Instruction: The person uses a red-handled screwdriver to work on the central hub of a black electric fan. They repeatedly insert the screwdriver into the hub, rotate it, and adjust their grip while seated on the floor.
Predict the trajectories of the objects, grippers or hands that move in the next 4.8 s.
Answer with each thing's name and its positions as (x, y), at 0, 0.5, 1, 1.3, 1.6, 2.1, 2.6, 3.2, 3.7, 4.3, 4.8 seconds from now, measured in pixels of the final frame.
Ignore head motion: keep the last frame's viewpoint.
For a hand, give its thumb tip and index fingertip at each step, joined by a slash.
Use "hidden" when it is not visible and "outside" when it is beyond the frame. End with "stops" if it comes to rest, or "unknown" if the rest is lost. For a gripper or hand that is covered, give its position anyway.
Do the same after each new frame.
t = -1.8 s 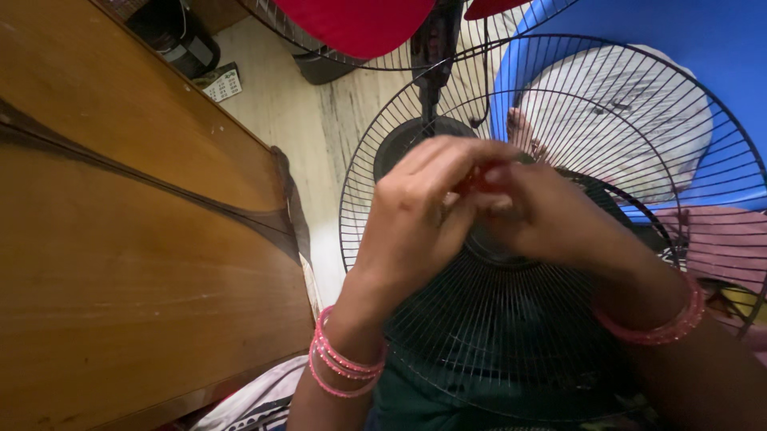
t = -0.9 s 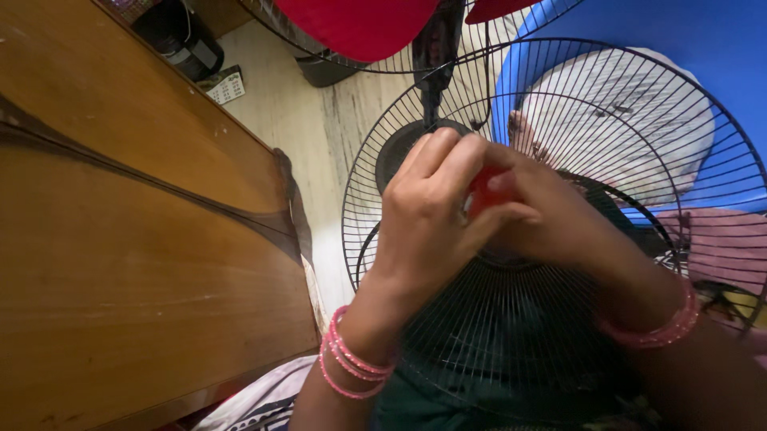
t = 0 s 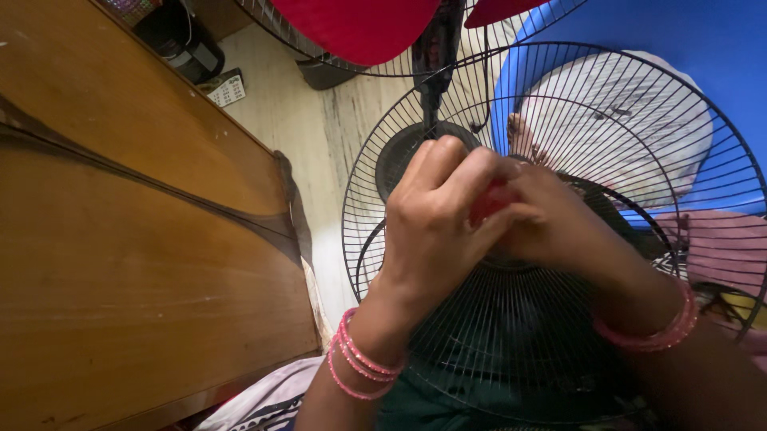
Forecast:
red-handled screwdriver: (489, 201) (485, 206) (481, 212) (477, 207) (472, 200) (474, 205) (476, 208) (471, 200) (479, 216) (492, 217) (456, 214)
left hand: (536, 207)/(505, 170) (512, 227)/(552, 195) (527, 219)/(523, 177) (493, 225)/(529, 189) (519, 205)/(480, 178) (502, 229)/(547, 188) (530, 227)/(485, 174) (516, 216)/(465, 177) (503, 228)/(517, 181) (512, 237)/(529, 175) (511, 206)/(469, 190)
right hand: (469, 232)/(473, 203) (478, 233)/(476, 218) (464, 223)/(463, 212) (469, 231)/(470, 223) (457, 223)/(457, 210) (477, 229)/(476, 222) (466, 227)/(468, 214) (463, 238)/(458, 208) (478, 240)/(467, 226) (466, 234)/(461, 214) (453, 234)/(454, 215)

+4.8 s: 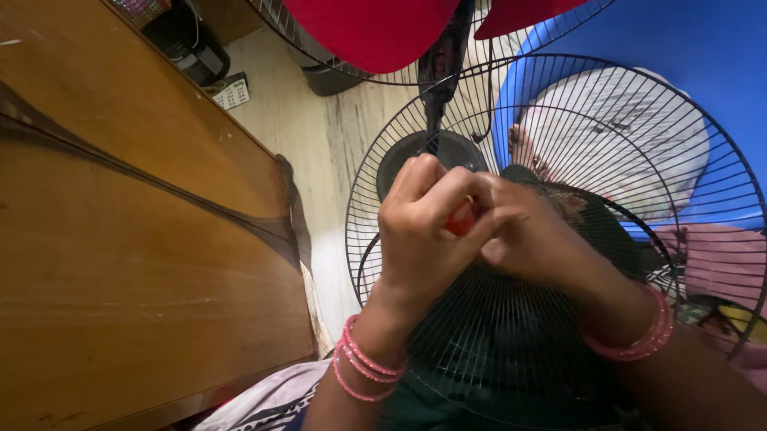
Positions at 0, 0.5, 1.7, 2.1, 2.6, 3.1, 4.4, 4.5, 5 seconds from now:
red-handled screwdriver: (463, 218) (516, 190) (561, 166) (571, 163) (580, 154) (659, 125) (677, 124) (676, 124) (664, 113)
left hand: (518, 210)/(478, 194) (459, 208)/(461, 194) (493, 242)/(491, 227) (491, 236)/(491, 226) (493, 239)/(493, 232) (478, 230)/(484, 224) (462, 241)/(465, 208) (463, 242)/(467, 210) (464, 250)/(468, 215)
right hand: (459, 238)/(461, 219) (489, 228)/(486, 207) (531, 208)/(527, 176) (533, 203)/(531, 177) (538, 192)/(545, 170) (639, 151)/(651, 121) (655, 138)/(684, 102) (653, 139)/(682, 103) (622, 129)/(647, 102)

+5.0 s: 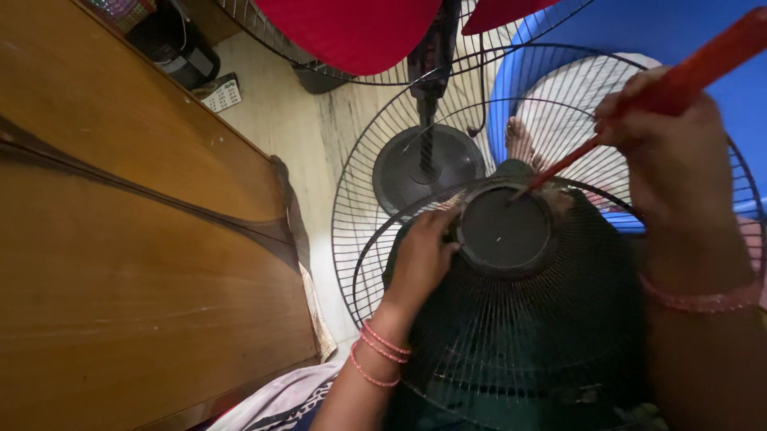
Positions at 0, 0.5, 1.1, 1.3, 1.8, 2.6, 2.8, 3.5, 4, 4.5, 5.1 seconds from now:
red-handled screwdriver: (647, 105) (601, 96) (586, 103) (586, 103) (574, 105) (577, 107) (583, 103) (599, 94) (592, 97) (562, 110) (561, 108)
black wire fan grille with round hub: (506, 229) (497, 234) (493, 236) (493, 236) (489, 235) (490, 235) (491, 236) (495, 239) stops
left hand: (455, 248)/(458, 213) (468, 267)/(464, 267) (468, 266)/(470, 264) (470, 266)/(469, 263) (485, 262)/(478, 247) (480, 248)/(474, 237) (483, 246)/(472, 235) (476, 224)/(470, 217) (473, 207)/(476, 187) stops
right hand: (607, 123)/(630, 94) (570, 121)/(578, 96) (557, 126)/(564, 103) (555, 128)/(562, 106) (548, 127)/(554, 102) (551, 130)/(555, 108) (554, 128)/(558, 105) (561, 124)/(570, 96) (545, 135)/(554, 107) (520, 147)/(533, 117) (518, 149)/(531, 116)

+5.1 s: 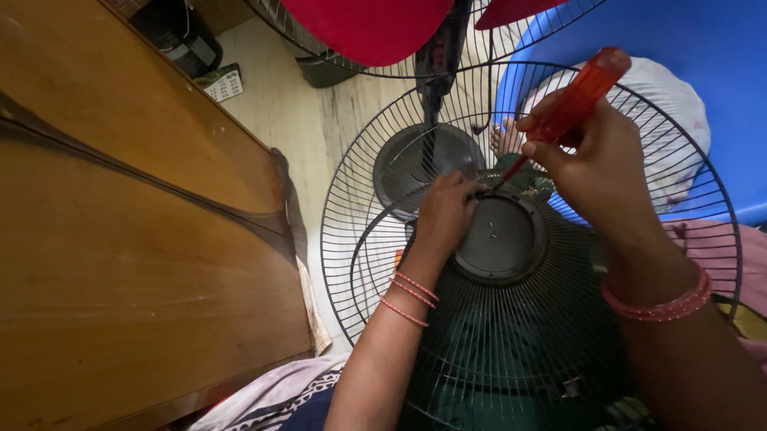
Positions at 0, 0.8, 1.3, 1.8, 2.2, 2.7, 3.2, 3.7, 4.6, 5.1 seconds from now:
red-handled screwdriver: (567, 111) (510, 119) (538, 101) (520, 142) (507, 170) (503, 168) (520, 145) (539, 120) (529, 94) (540, 98)
left hand: (475, 203)/(479, 189) (473, 197)/(481, 182) (530, 103)/(523, 36) (570, 81)/(608, 66) (577, 52)/(597, 60) (557, 32)/(580, 35) (631, 48)/(630, 28) (566, 141)/(612, 80) (584, 85)/(568, 59) (574, 105)/(594, 66)
right hand: (523, 149)/(538, 118) (479, 158)/(507, 118) (500, 134)/(521, 111) (513, 136)/(524, 127) (519, 155)/(498, 131) (507, 151)/(503, 124) (502, 128)/(520, 96) (490, 148)/(503, 124) (501, 147)/(509, 118) (515, 155)/(517, 116)

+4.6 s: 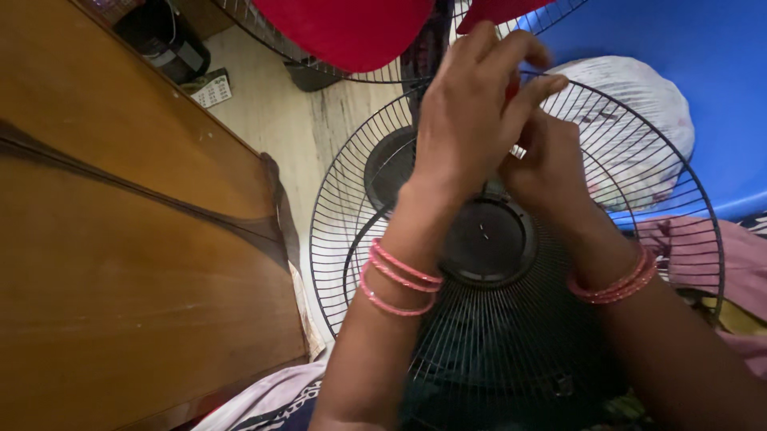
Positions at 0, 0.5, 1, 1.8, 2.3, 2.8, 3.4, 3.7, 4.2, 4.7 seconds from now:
red-handled screwdriver: (511, 92) (519, 96) (525, 94) (519, 91) (521, 98) (527, 95) (512, 111) (511, 108) (539, 103) (507, 108)
left hand: (560, 83)/(544, 57) (551, 102)/(569, 64) (542, 86)/(570, 52) (532, 95)/(553, 57) (548, 98)/(562, 63) (539, 119)/(534, 50) (557, 112)/(520, 71) (524, 129)/(532, 56) (571, 116)/(540, 71) (542, 121)/(545, 52)
right hand: (486, 146)/(493, 117) (498, 153)/(500, 115) (506, 138)/(503, 114) (511, 141)/(510, 116) (512, 141)/(517, 111) (526, 141)/(510, 106) (499, 139)/(505, 97) (505, 146)/(501, 89) (510, 135)/(527, 105) (503, 149)/(501, 122)

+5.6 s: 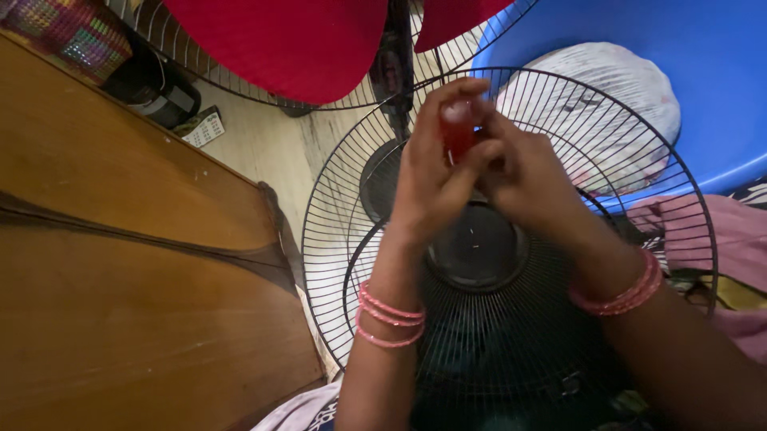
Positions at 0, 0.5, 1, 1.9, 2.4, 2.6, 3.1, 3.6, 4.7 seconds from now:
red-handled screwdriver: (458, 134) (474, 116) (486, 125) (505, 118) (482, 106) (460, 108) (483, 116) (475, 109) (482, 116)
left hand: (503, 141)/(479, 77) (507, 128)/(486, 83) (506, 146)/(496, 79) (518, 142)/(515, 61) (514, 94)/(508, 62) (492, 81)/(476, 47) (514, 96)/(527, 48) (520, 92)/(508, 47) (496, 134)/(488, 74)
right hand: (469, 163)/(463, 103) (471, 162)/(464, 137) (469, 172)/(461, 155) (457, 160)/(452, 157) (460, 152)/(474, 111) (471, 153)/(488, 113) (481, 161)/(471, 141) (478, 161)/(483, 123) (481, 165)/(468, 133)

